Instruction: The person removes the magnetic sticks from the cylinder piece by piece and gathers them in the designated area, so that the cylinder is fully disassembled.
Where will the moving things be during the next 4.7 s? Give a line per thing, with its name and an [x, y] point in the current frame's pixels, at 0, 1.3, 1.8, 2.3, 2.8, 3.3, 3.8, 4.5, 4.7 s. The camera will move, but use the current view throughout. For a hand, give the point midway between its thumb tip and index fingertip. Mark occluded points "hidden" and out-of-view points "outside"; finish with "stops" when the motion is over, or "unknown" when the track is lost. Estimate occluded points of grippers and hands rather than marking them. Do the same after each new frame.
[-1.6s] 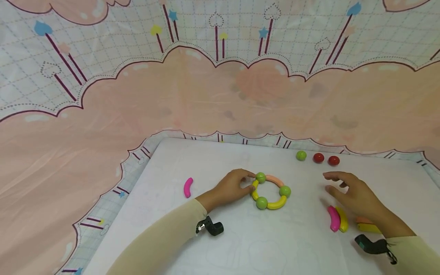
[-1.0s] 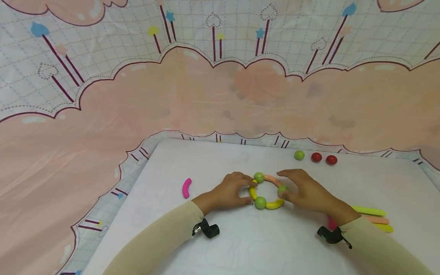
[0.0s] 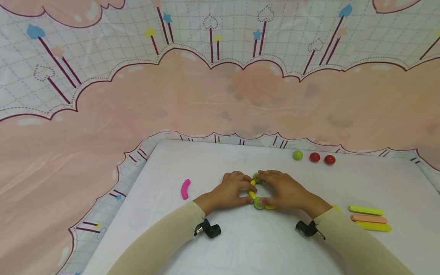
yellow curved magnetic stick: [252, 192] [251, 191] [244, 192] [225, 187] [212, 186] [198, 185] [186, 185] [179, 188] [180, 190]
left hand: [250, 196] [250, 200] [243, 191] [224, 187] [211, 187] [197, 186] [186, 185] [177, 188] [178, 189]

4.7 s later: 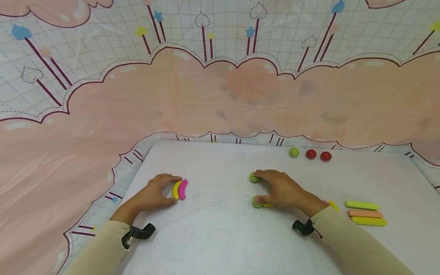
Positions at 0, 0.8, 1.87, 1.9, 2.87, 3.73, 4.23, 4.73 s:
green magnetic ball: [257, 202] [257, 202] [257, 202] [257, 202] [254, 200] [227, 178] [213, 165] [203, 158]
left hand: [174, 190] [186, 184] [248, 201] [249, 202] [251, 202] [223, 178] [210, 166] [200, 159]
right hand: [249, 187] [255, 191] [266, 206] stops

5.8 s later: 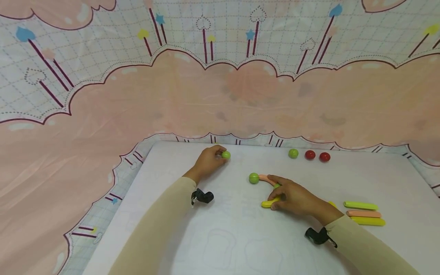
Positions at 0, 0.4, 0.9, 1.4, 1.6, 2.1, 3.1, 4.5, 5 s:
yellow curved magnetic stick: [270, 203] [270, 203] [270, 203] [268, 203] [265, 204] [258, 200] [251, 196] [242, 189] [229, 186]
green magnetic ball: [277, 187] [277, 187] [277, 187] [278, 193] [277, 196] [274, 199] [264, 203] stops
green magnetic ball: [254, 178] [254, 178] [254, 178] [256, 177] [258, 176] [263, 176] [271, 180] stops
left hand: [222, 155] [225, 155] [223, 153] [230, 161] [237, 171] [245, 195] [249, 200] [241, 189] [227, 186]
right hand: [265, 205] [265, 206] [264, 205] [264, 199] [270, 198] [264, 202] [260, 205] stops

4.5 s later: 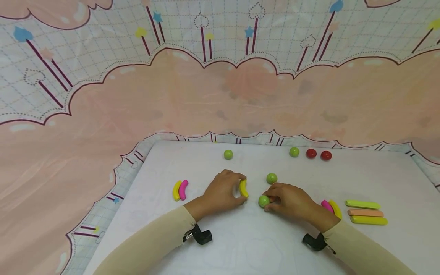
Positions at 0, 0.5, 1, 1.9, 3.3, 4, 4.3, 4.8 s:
yellow curved magnetic stick: [243, 188] [229, 185] [214, 185] [193, 188] hidden [188, 189] stops
left hand: [241, 189] [227, 185] [212, 185] [190, 188] [208, 190] [243, 204] [254, 203] [263, 203]
right hand: [260, 204] [260, 204] [260, 204] [260, 203] [260, 203] [267, 199] [267, 197] [267, 200]

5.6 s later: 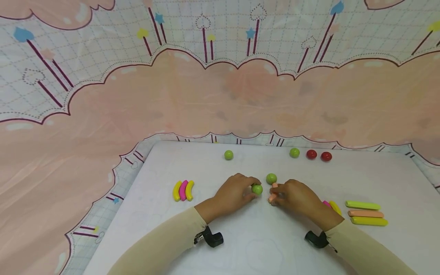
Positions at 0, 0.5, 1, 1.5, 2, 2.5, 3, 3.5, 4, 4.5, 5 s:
green magnetic ball: [257, 189] [240, 164] [227, 152] [219, 150] [219, 154] stops
left hand: [254, 190] [238, 164] [223, 152] [215, 150] [214, 153] [214, 151] [226, 147] [251, 166] [263, 178] stops

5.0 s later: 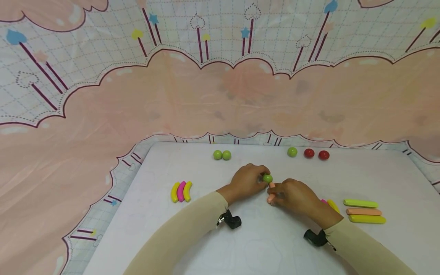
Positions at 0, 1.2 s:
green magnetic ball: [267, 178] [216, 147]
left hand: [263, 178] [213, 148]

